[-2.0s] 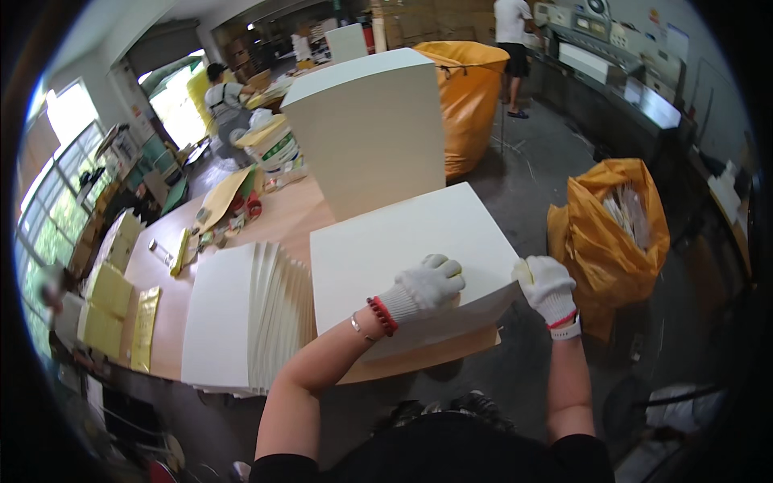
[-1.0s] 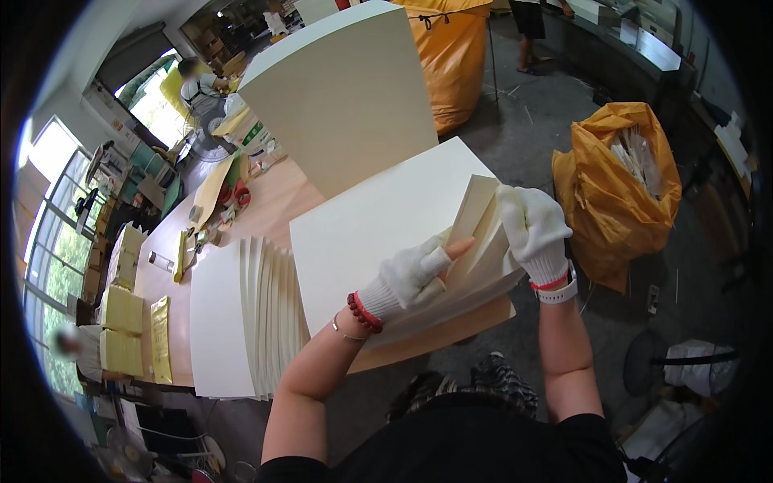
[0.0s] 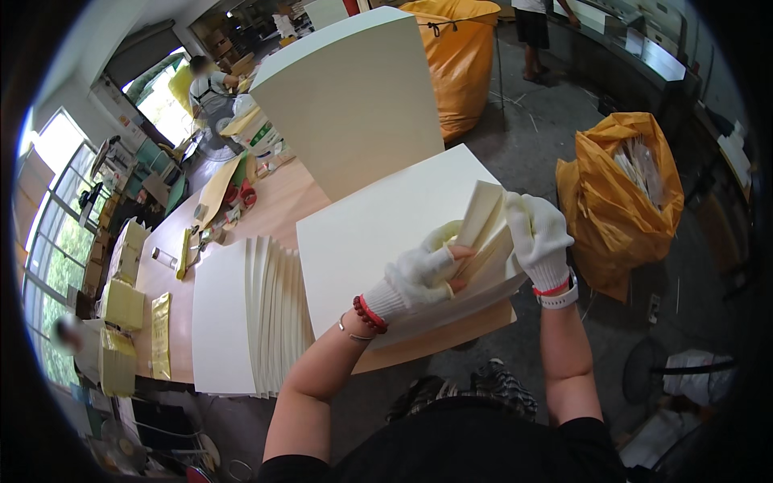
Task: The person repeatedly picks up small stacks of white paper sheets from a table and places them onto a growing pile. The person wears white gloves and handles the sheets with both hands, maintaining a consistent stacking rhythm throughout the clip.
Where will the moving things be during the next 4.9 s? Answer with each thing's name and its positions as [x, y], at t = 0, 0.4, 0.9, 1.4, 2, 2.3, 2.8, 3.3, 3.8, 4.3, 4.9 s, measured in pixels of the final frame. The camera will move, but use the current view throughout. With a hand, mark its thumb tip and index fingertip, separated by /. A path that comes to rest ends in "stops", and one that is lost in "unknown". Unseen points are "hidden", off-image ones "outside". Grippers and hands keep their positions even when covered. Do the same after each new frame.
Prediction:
left hand: [458, 280]/[468, 254] [465, 288]/[468, 258] [453, 273]/[472, 252] [461, 280]/[466, 250] [465, 281]/[473, 250] [452, 282]/[475, 257] [452, 280]/[475, 258] [464, 284]/[475, 254] [459, 275]/[471, 251] [454, 268]/[479, 242] [458, 276]/[479, 249]

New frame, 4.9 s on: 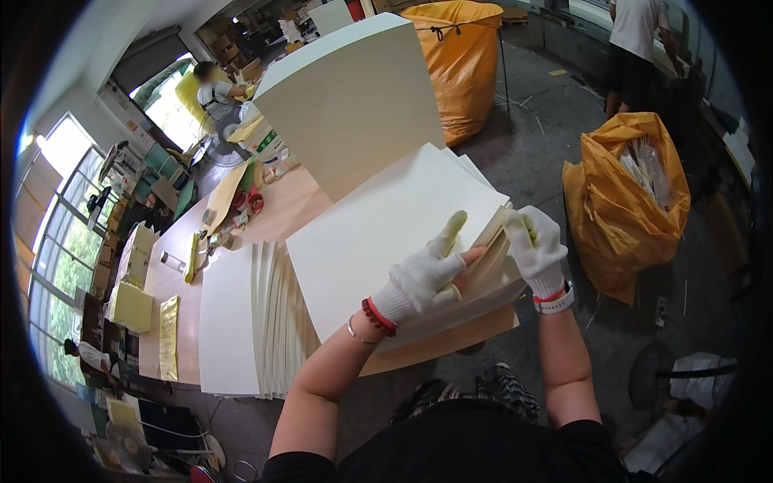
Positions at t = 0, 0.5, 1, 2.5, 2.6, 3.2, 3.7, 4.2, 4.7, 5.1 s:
small stack of white paper sheets: [394, 244] [394, 243] [393, 244] [406, 213] [403, 209] [271, 318] [226, 322] stops
small stack of white paper sheets: hidden hidden hidden hidden hidden [262, 388] [262, 388] [262, 388] [262, 388] [390, 253]
left hand: [458, 282]/[479, 255] [467, 289]/[475, 260] [460, 288]/[474, 262] [324, 260]/[293, 243] [322, 271]/[302, 256] [271, 388]/[262, 369] [232, 367]/[233, 361] [241, 388]/[216, 392] [455, 287]/[453, 283] [456, 287]/[454, 285]
right hand: [510, 221]/[509, 222] [509, 214]/[509, 220] [510, 217]/[510, 222] [516, 196]/[505, 179] [518, 195]/[506, 176] [502, 182]/[497, 193] [503, 183]/[501, 195] [550, 193]/[539, 192] [525, 249]/[536, 252] [493, 226]/[493, 214]

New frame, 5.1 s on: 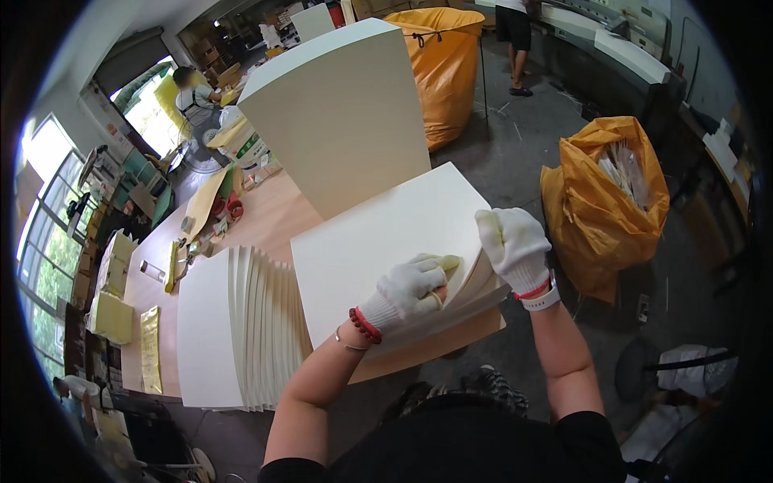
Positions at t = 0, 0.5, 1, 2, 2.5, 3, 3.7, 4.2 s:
left hand: [445, 290]/[443, 288] [445, 286]/[442, 258] [449, 296]/[451, 266] [451, 294]/[458, 268] [441, 283]/[460, 266] [454, 298]/[449, 269] [458, 300]/[459, 265] [448, 291]/[462, 265]
right hand: [481, 229]/[480, 218] [492, 222]/[494, 227] [494, 218]/[493, 222] [491, 226]/[490, 211] [497, 237]/[493, 216] [495, 223]/[499, 228] [495, 219]/[495, 221] [496, 219]/[499, 229]

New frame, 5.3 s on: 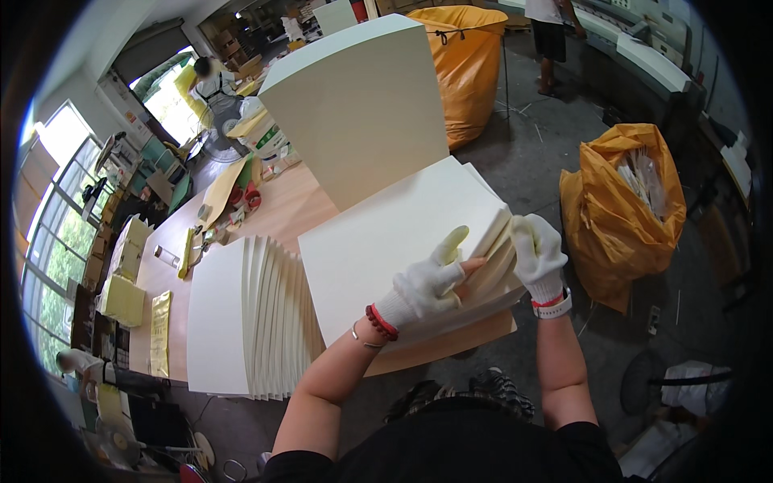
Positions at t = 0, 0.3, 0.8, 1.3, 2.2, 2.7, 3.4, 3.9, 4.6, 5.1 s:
small stack of white paper sheets: [401, 250] [397, 246] [397, 246] [398, 246] [398, 248] [398, 247] [396, 248] [400, 249] [409, 234] [253, 309]
left hand: [459, 291]/[478, 265] [457, 283]/[478, 261] [470, 294]/[470, 262] [466, 289]/[482, 264] [470, 297]/[482, 266] [460, 292]/[481, 268] [458, 290]/[485, 264] [478, 297]/[473, 242] [349, 322]/[345, 291] [259, 389]/[250, 371]
right hand: [513, 224]/[518, 237] [513, 228]/[517, 235] [514, 226]/[515, 233] [514, 221]/[516, 235] [513, 222]/[518, 238] [511, 225]/[517, 237] [538, 218]/[529, 228] [489, 195]/[479, 205] [512, 200]/[497, 184] [506, 192]/[503, 203]

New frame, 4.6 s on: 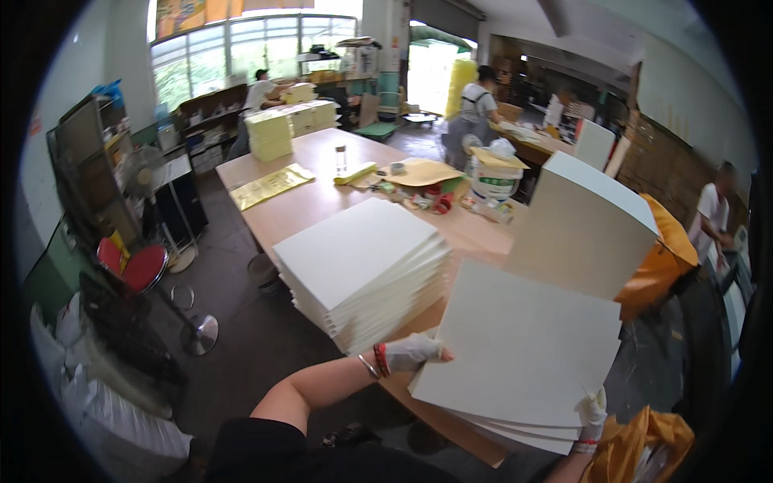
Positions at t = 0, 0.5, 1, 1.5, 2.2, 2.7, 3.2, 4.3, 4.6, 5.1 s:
small stack of white paper sheets: [525, 348] [410, 277] [357, 240] [364, 243] stops
left hand: [453, 355]/[464, 335] [343, 317]/[349, 300] [321, 266]/[324, 263] [324, 300]/[300, 273] [517, 410]/[523, 408] [515, 413]/[522, 402] [517, 418]/[542, 403] [518, 411]/[540, 406] [520, 417]/[542, 405] [520, 405]/[541, 406]
right hand: [590, 393]/[593, 375] [595, 384]/[587, 388] [594, 385]/[587, 391] [608, 416]/[604, 410] [566, 403]/[568, 420] [585, 399]/[580, 403] [589, 398]/[580, 405] [588, 400]/[583, 404] [587, 400]/[581, 407] [587, 403]/[579, 414]

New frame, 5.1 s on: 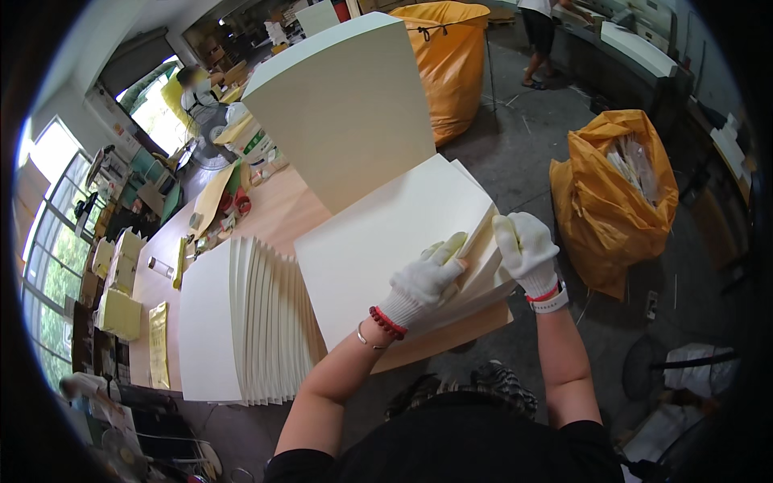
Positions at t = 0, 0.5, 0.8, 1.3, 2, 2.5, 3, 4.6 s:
left hand: [450, 280]/[466, 262] [456, 284]/[464, 257] [454, 284]/[470, 260] [450, 286]/[473, 260] [450, 286]/[472, 264] [459, 289]/[471, 263] [462, 287]/[463, 263] [465, 291]/[473, 261]

